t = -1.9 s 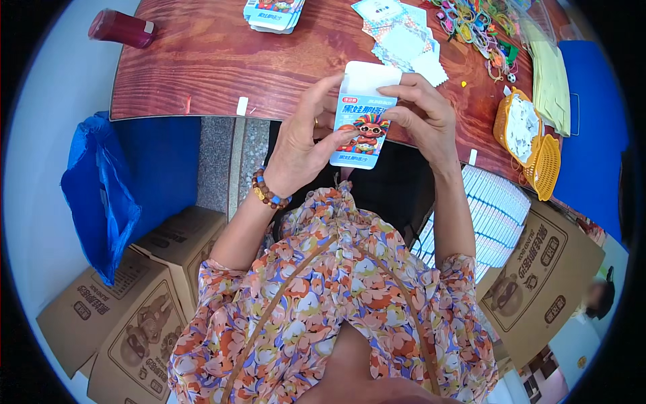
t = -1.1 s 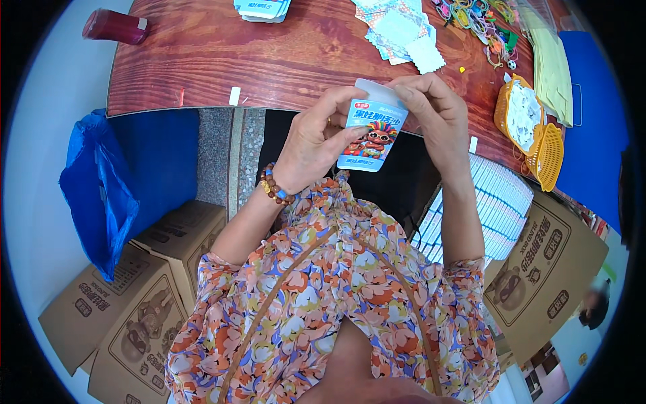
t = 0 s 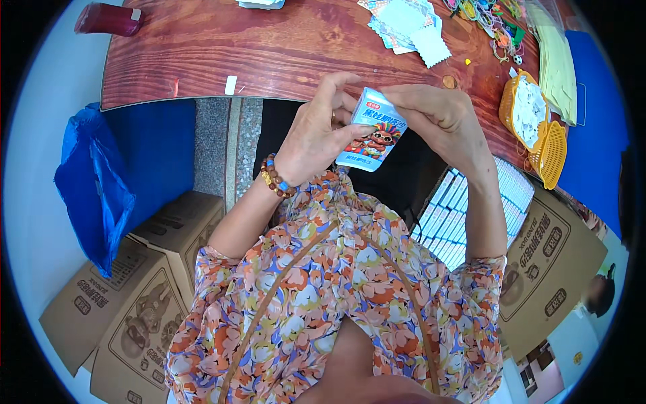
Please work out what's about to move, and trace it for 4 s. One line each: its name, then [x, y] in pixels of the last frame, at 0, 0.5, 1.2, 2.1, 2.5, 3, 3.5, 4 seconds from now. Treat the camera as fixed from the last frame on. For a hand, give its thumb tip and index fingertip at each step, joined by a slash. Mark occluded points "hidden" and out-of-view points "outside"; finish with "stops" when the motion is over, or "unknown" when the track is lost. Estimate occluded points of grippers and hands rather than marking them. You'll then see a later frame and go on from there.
blue cartoon-printed box: [371, 133] [370, 134] [355, 128] [346, 75] [354, 67] [354, 68] [361, 60] [352, 61]
white card with serrated edges: [431, 46] [431, 46] [431, 46] [430, 51] [432, 46] [399, 55] hidden hidden
left hand: [369, 130]/[356, 83] [365, 129]/[369, 89] [353, 114]/[353, 84] [352, 108]/[328, 45] [351, 100]/[336, 43] [360, 99]/[338, 41] [356, 93]/[335, 35] [354, 90]/[331, 36]
right hand: [401, 113]/[388, 95] [393, 115]/[381, 91] [377, 108]/[368, 86] [436, 54]/[450, 50] [459, 58]/[457, 50] [426, 72]/[427, 60] [397, 75]/[401, 49] [461, 15]/[467, 14]

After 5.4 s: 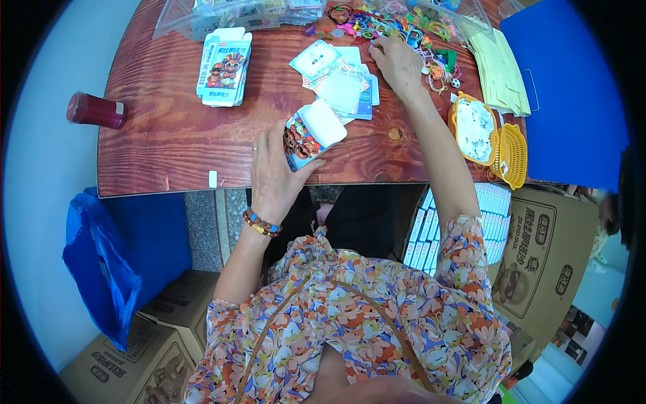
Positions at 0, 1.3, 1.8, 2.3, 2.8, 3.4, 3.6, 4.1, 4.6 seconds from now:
blue cartoon-printed box: [309, 135] [318, 130] [341, 145] [354, 149] [353, 150] [366, 149] [369, 146] [365, 149] [375, 146]
small white sachet: hidden hidden hidden hidden hidden [479, 138] [475, 137] [463, 134] [448, 130]
left hand: [316, 162]/[286, 121] [320, 160]/[293, 117] [348, 174]/[326, 127] [358, 179]/[340, 130] [358, 180]/[338, 131] [365, 180]/[349, 128] [367, 176]/[351, 125] [366, 178]/[348, 128] [364, 173]/[352, 132]
right hand: [370, 48]/[377, 47] [350, 106]/[349, 96] [469, 117]/[471, 111] [468, 120]/[470, 117] [467, 120]/[467, 114] [479, 121]/[473, 120] [478, 120]/[470, 120] [466, 122]/[468, 114] [456, 135]/[449, 136]

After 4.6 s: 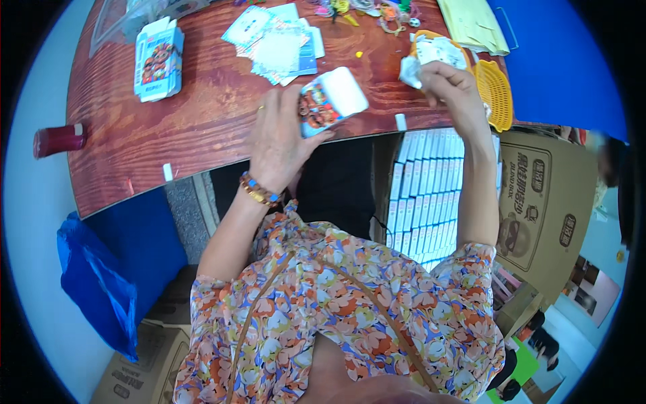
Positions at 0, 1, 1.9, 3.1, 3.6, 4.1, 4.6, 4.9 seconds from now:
blue cartoon-printed box: [328, 102] [291, 104] [294, 106] [248, 109] [189, 145] [224, 118] [225, 130] [223, 137]
small yellow paper slip: hidden hidden [484, 97] hidden hidden hidden [222, 131] [220, 135]
left hand: [322, 133]/[299, 91] [316, 128]/[273, 88] [311, 136]/[272, 94] [268, 131]/[220, 102] [217, 151]/[170, 145] [247, 134]/[199, 112] [250, 142]/[202, 111] [250, 145]/[201, 111]
right hand: [421, 76]/[413, 78] [475, 92]/[479, 96] [492, 93]/[491, 92] [255, 95]/[238, 82] [212, 48]/[215, 41] [335, 14]/[344, 4] stops

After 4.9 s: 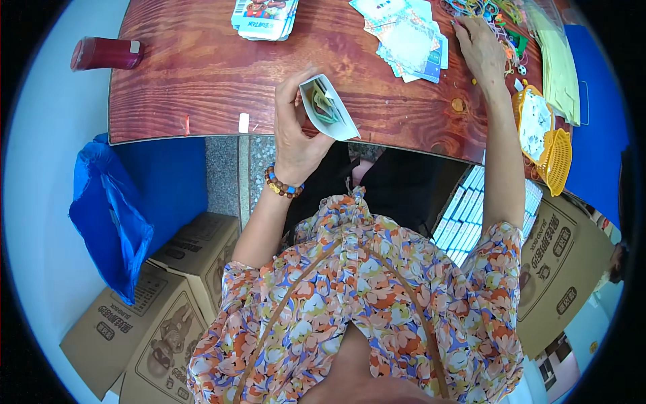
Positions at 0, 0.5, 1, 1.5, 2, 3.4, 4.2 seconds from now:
blue cartoon-printed box: [325, 108] [337, 90] [358, 97] [379, 125] [380, 147] [386, 159] [401, 161]
small yellow paper slip: [322, 105] [335, 103] [350, 101] hidden hidden hidden hidden
left hand: [348, 126]/[311, 72] [360, 119]/[314, 72] [383, 128]/[330, 78] [364, 134]/[355, 96] [367, 149]/[371, 124] [384, 153]/[377, 115] [391, 158]/[398, 128]
right hand: [458, 25]/[461, 17] [445, 50]/[445, 35] [369, 135]/[383, 110] [404, 123]/[402, 95] [403, 134]/[396, 125] [403, 155]/[397, 132] [418, 162]/[417, 134]

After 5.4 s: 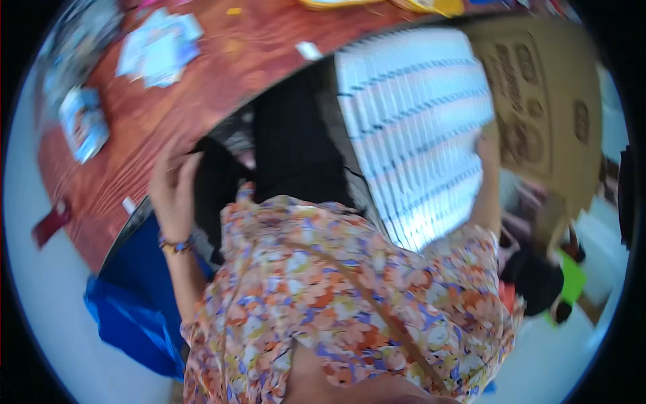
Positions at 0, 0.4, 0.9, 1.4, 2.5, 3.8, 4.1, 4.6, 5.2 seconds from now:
blue cartoon-printed box: [83, 123] [83, 123] [85, 107] [159, 124] [173, 140] [193, 150] [195, 151] [202, 152] [203, 145]
left hand: [197, 152]/[188, 128] [114, 113]/[78, 127] [123, 106]/[72, 117] [209, 135]/[141, 113] [194, 141]/[158, 117] [213, 146]/[178, 122] [218, 147]/[183, 112] [224, 143]/[197, 106] [219, 141]/[197, 114]
right hand: [487, 141]/[490, 128] [497, 135]/[504, 127] [418, 19]/outside [179, 97]/[166, 84] [200, 99]/[196, 97] [212, 104]/[199, 106] [218, 111]/[201, 111] [218, 115]/[199, 111] [228, 112]/[207, 101]

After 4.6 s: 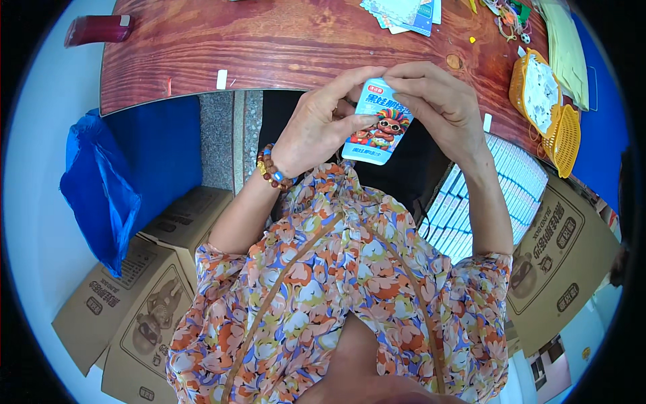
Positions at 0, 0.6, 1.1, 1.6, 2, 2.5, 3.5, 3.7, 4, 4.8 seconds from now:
blue cartoon-printed box: [378, 123] [377, 116] [376, 118] [392, 77] [308, 46] [326, 52] [355, 45] [364, 40] [345, 40] [374, 25]
pale patterned card: [396, 6] [396, 6] [396, 6] [396, 6] [396, 6] [399, 5] [390, 36] [389, 29] hidden hidden
left hand: [374, 121]/[377, 67] [371, 114]/[368, 72] [367, 113]/[372, 74] [347, 73]/[326, 25] [355, 79]/[296, 23] [349, 88]/[298, 23] [353, 77]/[330, 10] [360, 72]/[337, 7] [348, 71]/[316, 13] [376, 60]/outside
right hand: [399, 98]/[390, 80] [400, 101]/[393, 74] [400, 103]/[391, 81] [421, 72]/[407, 58] [372, 38]/[369, 28] [413, 0]/outside [406, 30]/[411, 31] [389, 36]/[392, 34] [447, 1]/outside outside

